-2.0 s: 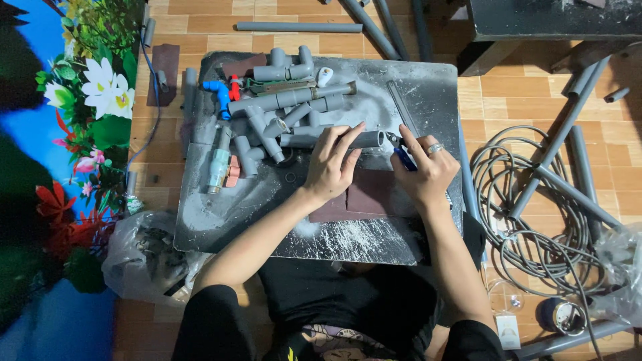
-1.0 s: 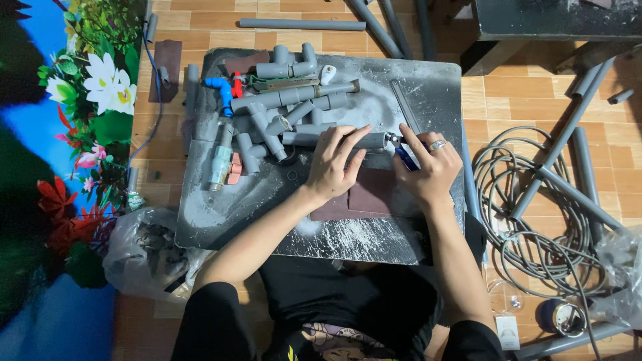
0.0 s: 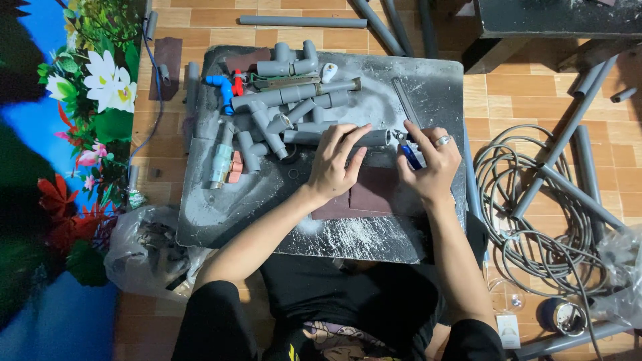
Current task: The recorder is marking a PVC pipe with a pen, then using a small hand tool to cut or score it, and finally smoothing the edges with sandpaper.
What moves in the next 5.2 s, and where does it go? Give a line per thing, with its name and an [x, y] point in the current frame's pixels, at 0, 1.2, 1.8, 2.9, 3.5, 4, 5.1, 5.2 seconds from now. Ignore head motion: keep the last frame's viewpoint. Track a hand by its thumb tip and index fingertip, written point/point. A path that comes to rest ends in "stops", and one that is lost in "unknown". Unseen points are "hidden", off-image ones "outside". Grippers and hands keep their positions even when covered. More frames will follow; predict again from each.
short gray PVC pipe: [363, 138] [380, 154] [354, 179] [366, 166] [351, 142] [340, 137] [345, 142] [348, 144]
blue-handled cutting pliers: [409, 152] [406, 146] [395, 153] [398, 159] [391, 157] [397, 164] [403, 165] [404, 166]
left hand: [365, 148]/[367, 126] [377, 163]/[381, 146] [342, 177]/[352, 168] [357, 173]/[356, 154] [360, 151]/[354, 126] [347, 144]/[338, 124] [338, 148]/[340, 128] [343, 151]/[343, 131]
right hand: [403, 152]/[407, 122] [405, 159]/[394, 137] [423, 144]/[423, 131] [403, 169]/[404, 149] [390, 172]/[390, 148] [403, 148]/[399, 139] [392, 167]/[395, 151] [391, 166]/[398, 151]

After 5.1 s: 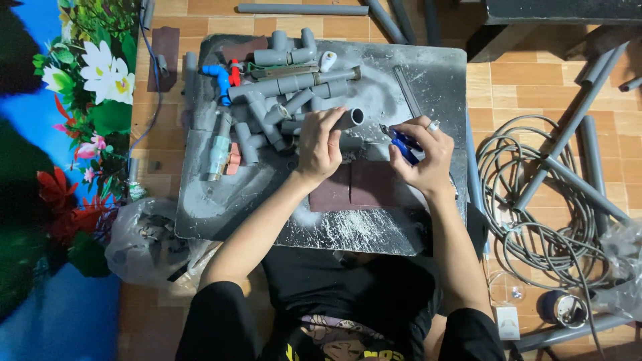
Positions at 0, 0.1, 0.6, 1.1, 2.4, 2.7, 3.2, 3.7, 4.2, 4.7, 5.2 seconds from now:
short gray PVC pipe: [344, 120] [347, 123] [349, 131] [348, 136] [352, 138] stops
left hand: [338, 126]/[340, 106] [343, 130]/[342, 109] [351, 143]/[343, 122] [340, 136]/[346, 124] [345, 130]/[351, 128] [344, 130]/[352, 129] [346, 130]/[353, 129] stops

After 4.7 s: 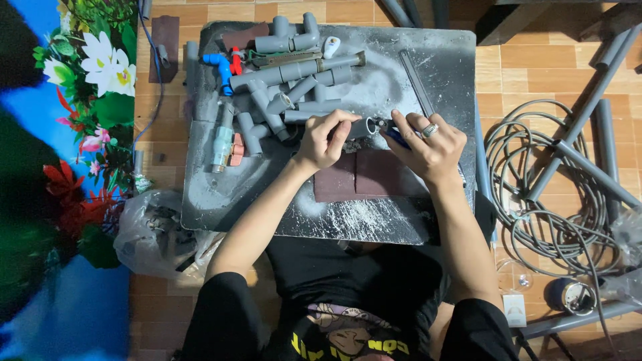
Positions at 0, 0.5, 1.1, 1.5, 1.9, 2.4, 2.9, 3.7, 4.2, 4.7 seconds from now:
short gray PVC pipe: [355, 128] [355, 130] [354, 129] [352, 129] [351, 120] [353, 120] [349, 129] [351, 129] [353, 140] [350, 141]
blue-handled cutting pliers: [395, 133] [396, 133] [394, 133] [396, 132] [403, 126] [403, 117] [399, 122] [391, 125] [394, 132] [394, 132]
small white box: [515, 310] [515, 310] [515, 310] [515, 310] [515, 310] [515, 310] [515, 310] [515, 310] [515, 310] [514, 290]
left hand: [348, 120]/[355, 119] [349, 121]/[357, 120] [349, 120]/[357, 121] [352, 129]/[357, 121] [362, 126]/[356, 112] [362, 126]/[371, 100] [361, 132]/[366, 113] [359, 136]/[358, 114] [360, 145]/[359, 123] [359, 143]/[356, 122]
right hand: [389, 128]/[393, 112] [389, 129]/[393, 111] [388, 129]/[391, 111] [388, 131]/[393, 112] [393, 126]/[399, 104] [391, 123]/[401, 98] [390, 126]/[395, 103] [387, 128]/[385, 112] [495, 166]/[499, 154] [511, 290]/[530, 281]

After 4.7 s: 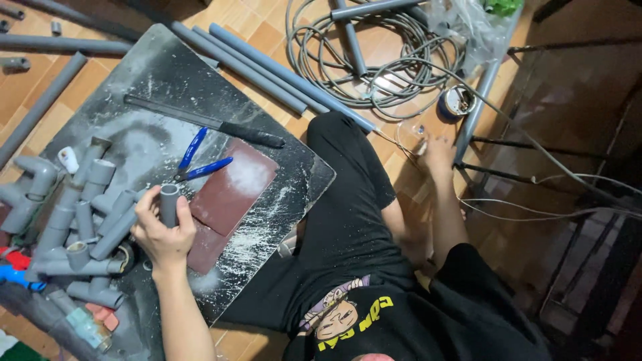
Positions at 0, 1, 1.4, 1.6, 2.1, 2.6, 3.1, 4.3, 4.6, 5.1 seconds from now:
short gray PVC pipe: [169, 206] [153, 219] [153, 219] [153, 219] [165, 212] [166, 197] [85, 226] [108, 218] [116, 218] [104, 223]
blue-handled cutting pliers: [198, 160] [198, 160] [198, 160] [198, 160] [198, 160] [194, 157] [183, 158] [169, 177] [176, 173] [168, 173]
small white box: [422, 149] [198, 248] hidden hidden hidden hidden hidden hidden hidden hidden
left hand: [181, 196]/[154, 188] [207, 240]/[203, 221] outside [88, 205]/[85, 201] [188, 200]/[175, 189] [188, 191]/[171, 184] [121, 211]/[87, 202] [131, 205]/[100, 216] [136, 207]/[107, 219] [136, 202]/[99, 215]
right hand: [424, 147]/[429, 129] [229, 244]/[169, 204] [220, 187]/[187, 145] [213, 179]/[176, 143] [160, 145]/[133, 126] [190, 158]/[188, 144] [197, 178]/[171, 156] [165, 192]/[128, 176] [168, 183]/[137, 170] [160, 189]/[125, 171]

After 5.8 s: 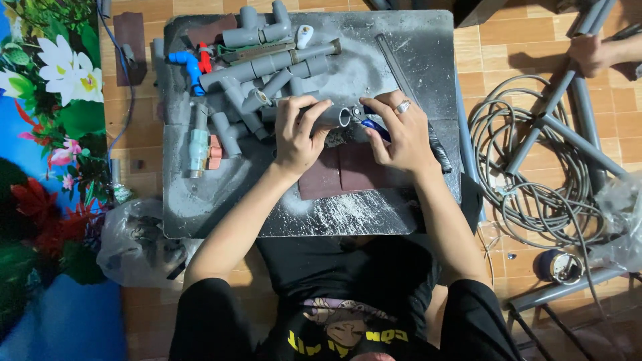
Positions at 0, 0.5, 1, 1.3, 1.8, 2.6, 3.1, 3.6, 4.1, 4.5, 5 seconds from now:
short gray PVC pipe: [329, 117] [331, 116] [333, 119] [332, 119] [331, 118] [329, 106] [326, 103] stops
left hand: [336, 120]/[326, 101] [339, 124]/[330, 100] [341, 125]/[333, 101] [340, 126]/[333, 101] [340, 126]/[335, 99] [331, 115]/[326, 96] [330, 110]/[324, 89] [326, 110]/[328, 81] [324, 109]/[329, 81] [326, 110]/[331, 85] [331, 113]/[320, 95]
right hand: [365, 130]/[365, 100] [366, 128]/[367, 100] [369, 128]/[370, 102] [368, 129]/[369, 102] [366, 126]/[368, 103] [369, 115]/[369, 96] [369, 113]/[368, 92] [366, 121]/[363, 94] stops

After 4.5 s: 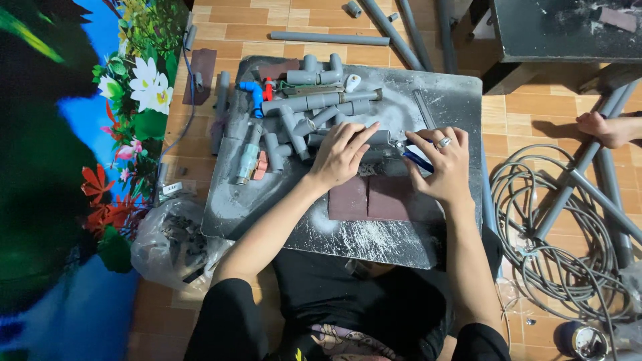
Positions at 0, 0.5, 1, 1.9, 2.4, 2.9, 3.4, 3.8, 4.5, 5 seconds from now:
short gray PVC pipe: [367, 137] [367, 138] [370, 144] [372, 130] [372, 132] [370, 127] [370, 127] [365, 130] [367, 133] [358, 126]
blue-handled cutting pliers: [416, 155] [414, 156] [413, 161] [414, 157] [413, 157] [412, 158] [408, 158] [404, 159] [405, 165] [393, 161]
left hand: [368, 145]/[378, 123] [372, 148]/[366, 131] [374, 152]/[374, 136] [354, 128]/[346, 102] [355, 128]/[351, 107] [351, 128]/[340, 98] [297, 112]/[337, 87] [291, 109]/[343, 87] [286, 111]/[341, 90] [287, 115]/[355, 97]
right hand: [407, 158]/[407, 134] [407, 162]/[408, 135] [400, 164]/[404, 143] [400, 160]/[409, 145] [399, 161]/[405, 143] [397, 162]/[404, 147] [399, 157]/[407, 139] [392, 160]/[399, 141] [391, 162]/[400, 145] [382, 163]/[390, 152]

